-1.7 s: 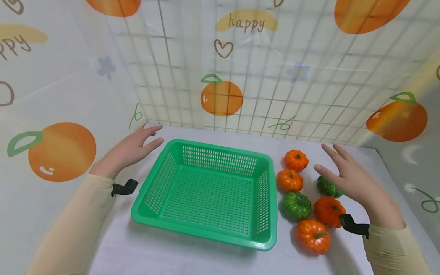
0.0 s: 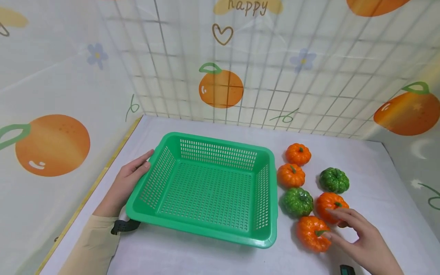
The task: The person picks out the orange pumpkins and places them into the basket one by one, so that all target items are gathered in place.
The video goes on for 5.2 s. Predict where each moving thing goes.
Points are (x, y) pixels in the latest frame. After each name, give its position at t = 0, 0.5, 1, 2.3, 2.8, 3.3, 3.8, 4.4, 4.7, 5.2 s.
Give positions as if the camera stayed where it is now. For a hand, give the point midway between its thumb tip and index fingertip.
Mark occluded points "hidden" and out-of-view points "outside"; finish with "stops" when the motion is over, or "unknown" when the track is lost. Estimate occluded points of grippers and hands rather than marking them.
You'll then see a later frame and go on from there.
orange toy pumpkin: (313, 233) (313, 233) (314, 233) (313, 192) (276, 167) (241, 162) (229, 160) (201, 160) (189, 161) (185, 163)
right hand: (321, 222) (312, 230) (310, 232) (309, 189) (273, 166) (238, 160) (226, 158) (200, 159) (187, 160) (184, 162)

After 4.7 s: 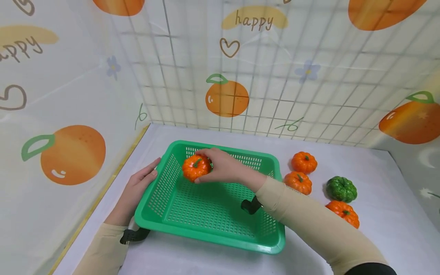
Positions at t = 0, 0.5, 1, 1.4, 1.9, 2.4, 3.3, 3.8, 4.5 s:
right hand: (195, 167) (192, 168) (192, 169) (192, 173) (193, 172) (194, 168) (216, 155) (262, 159) (311, 181)

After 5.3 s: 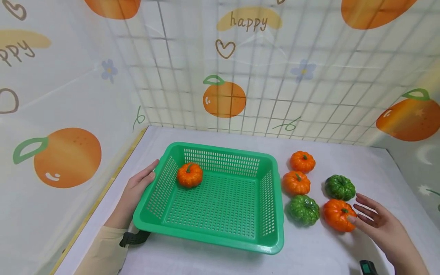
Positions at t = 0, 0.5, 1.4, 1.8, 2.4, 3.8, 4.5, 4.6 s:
orange toy pumpkin: (340, 215) (340, 215) (343, 199) (329, 183) (297, 167) (216, 175) (188, 194) (185, 197)
right hand: (349, 204) (340, 209) (341, 194) (327, 180) (295, 166) (214, 173) (187, 193) (183, 196)

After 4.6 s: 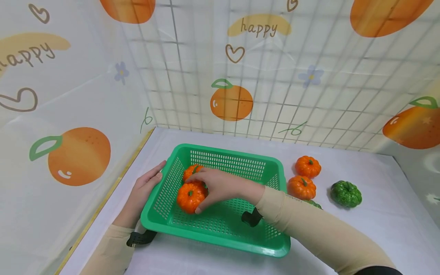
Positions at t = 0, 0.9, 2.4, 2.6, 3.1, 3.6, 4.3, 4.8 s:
orange toy pumpkin: (192, 198) (184, 212) stops
right hand: (190, 197) (182, 209) (184, 200) (187, 195) (202, 175) (237, 163) (285, 164) (302, 165)

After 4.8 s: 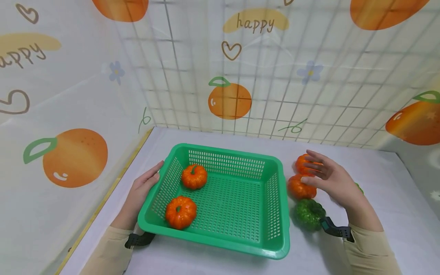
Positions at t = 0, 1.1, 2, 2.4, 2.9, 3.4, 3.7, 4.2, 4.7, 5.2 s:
orange toy pumpkin: (301, 187) (302, 186) (305, 182) (309, 176) (310, 172) (298, 165) (283, 161) (258, 163) (236, 167) (227, 177)
right hand: (301, 164) (300, 181) (303, 179) (307, 172) (307, 168) (295, 161) (280, 158) (253, 161) (231, 164) (223, 174)

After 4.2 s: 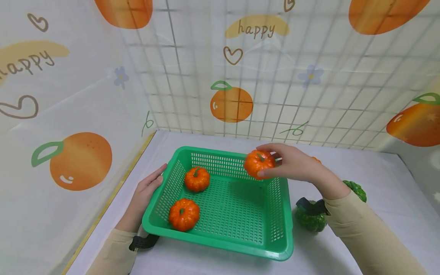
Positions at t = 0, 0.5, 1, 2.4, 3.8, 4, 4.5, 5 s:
orange toy pumpkin: (260, 165) (238, 169) (229, 178) (227, 186) stops
right hand: (255, 163) (234, 166) (225, 176) (224, 185) (246, 162) (255, 157) (279, 150) (301, 150)

